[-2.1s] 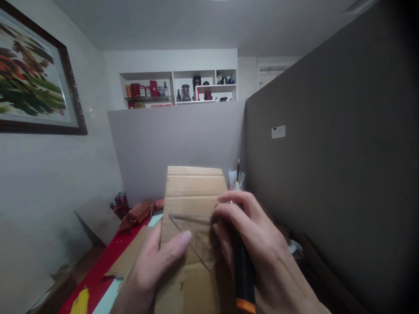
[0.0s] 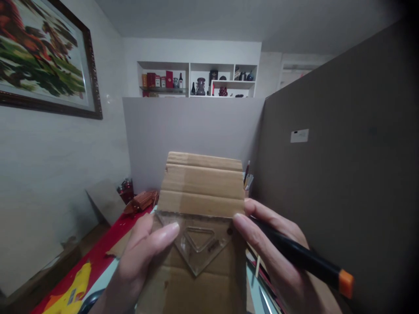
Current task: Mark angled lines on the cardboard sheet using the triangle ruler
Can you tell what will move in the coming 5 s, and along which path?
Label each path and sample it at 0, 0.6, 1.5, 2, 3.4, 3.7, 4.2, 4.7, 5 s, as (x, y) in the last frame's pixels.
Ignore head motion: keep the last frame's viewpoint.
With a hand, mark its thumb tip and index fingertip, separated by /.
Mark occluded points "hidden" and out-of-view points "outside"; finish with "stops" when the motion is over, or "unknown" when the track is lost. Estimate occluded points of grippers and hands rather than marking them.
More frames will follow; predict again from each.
clear triangle ruler: (198, 239) (200, 237) (200, 238) (200, 237) (205, 234) stops
black marker with orange end: hidden (298, 253) (302, 257) (303, 259) (293, 246) (293, 247) (288, 245) (287, 245) (284, 247)
left hand: (178, 216)/(180, 198) (180, 217)/(182, 198) (180, 214)/(180, 195) (182, 217)/(179, 195) (183, 219)/(191, 210) (187, 219)/(193, 211) (190, 215)/(199, 200) (192, 218)/(197, 203) (192, 219)/(202, 206)

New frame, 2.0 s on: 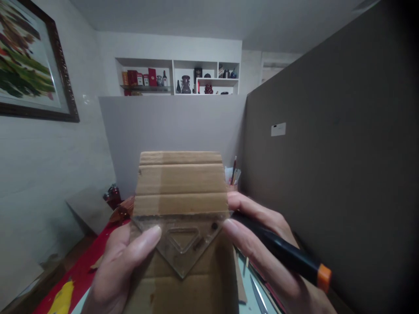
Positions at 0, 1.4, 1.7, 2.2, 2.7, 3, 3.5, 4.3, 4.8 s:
clear triangle ruler: (183, 239) (189, 234) (189, 235) (188, 233) (189, 234) (187, 235) (189, 236) (187, 233) (185, 233)
black marker with orange end: (280, 248) (272, 235) (273, 236) (268, 234) (268, 235) (264, 237) (273, 236) (270, 234) (271, 231)
left hand: (163, 220)/(163, 197) (165, 222)/(176, 211) (168, 222)/(178, 211) (170, 216)/(183, 200) (173, 220)/(181, 203) (172, 221)/(186, 205) (177, 221)/(191, 206) (170, 230)/(166, 197) (174, 216)/(175, 197)
right hand: (223, 218)/(219, 226) (221, 208)/(218, 217) (220, 206)/(210, 207) (217, 209)/(212, 209) (216, 209)/(213, 202) (217, 213)/(215, 198) (217, 208)/(211, 201) (219, 206)/(209, 208) (220, 206)/(221, 223)

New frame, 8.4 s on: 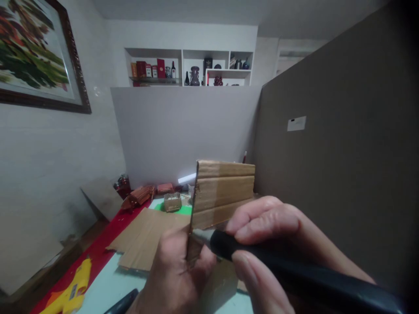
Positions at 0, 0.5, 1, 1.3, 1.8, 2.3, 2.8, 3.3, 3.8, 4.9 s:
clear triangle ruler: (200, 244) (201, 246) (213, 250) (211, 247) (207, 246) (207, 247) (209, 247) (214, 249) (222, 249) (209, 246)
black marker with orange end: hidden hidden hidden (310, 271) (310, 279) (311, 280) (317, 281) (325, 272) (333, 267) (322, 278)
left hand: (225, 246)/(233, 223) (224, 242)/(236, 224) (227, 252)/(234, 229) (220, 251)/(216, 235) (224, 249)/(233, 243) (224, 250)/(221, 258) (230, 252)/(236, 250) (228, 253)/(237, 245) (221, 240)/(220, 248) (228, 247)/(225, 256)

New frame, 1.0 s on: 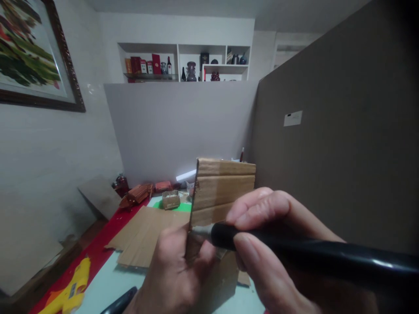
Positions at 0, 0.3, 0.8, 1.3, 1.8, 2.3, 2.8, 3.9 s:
clear triangle ruler: (209, 243) (208, 241) (204, 240) (204, 240) (206, 240) (211, 242) (218, 242) (206, 239)
black marker with orange end: hidden (302, 257) (302, 265) (303, 266) (309, 267) (317, 258) (325, 252) (313, 263)
left hand: (223, 245)/(231, 222) (217, 244)/(213, 229) (220, 241)/(230, 236) (221, 242)/(218, 250) (227, 244)/(233, 242) (225, 245)/(234, 237) (217, 233)/(217, 241) (224, 240)/(222, 249)

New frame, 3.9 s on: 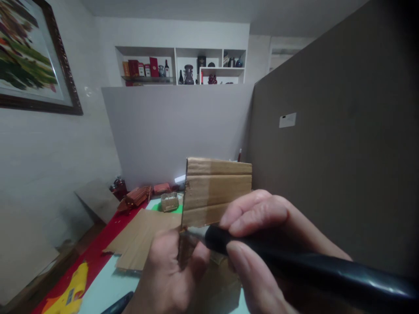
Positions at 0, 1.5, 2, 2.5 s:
brown cardboard sheet: (213, 229) (188, 233) stops
clear triangle ruler: (203, 243) (193, 230) stops
black marker with orange end: (301, 266) (348, 224) (374, 224) (288, 237)
left hand: (221, 243)/(219, 252) (181, 220)/(182, 223) unknown
right hand: (222, 233)/(236, 242) (265, 194)/(273, 202) (286, 186)/(279, 186) (235, 205)/(231, 211)

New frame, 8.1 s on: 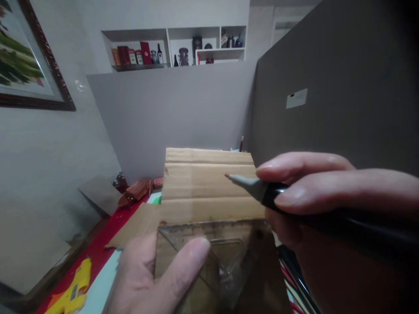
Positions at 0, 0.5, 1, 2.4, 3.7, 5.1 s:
brown cardboard sheet: hidden (209, 239) (209, 238) (209, 238) (213, 235) (191, 228)
clear triangle ruler: hidden (219, 257) (217, 259) (218, 260) (218, 238) (210, 219)
black marker with orange end: hidden hidden hidden hidden (379, 200) (318, 220)

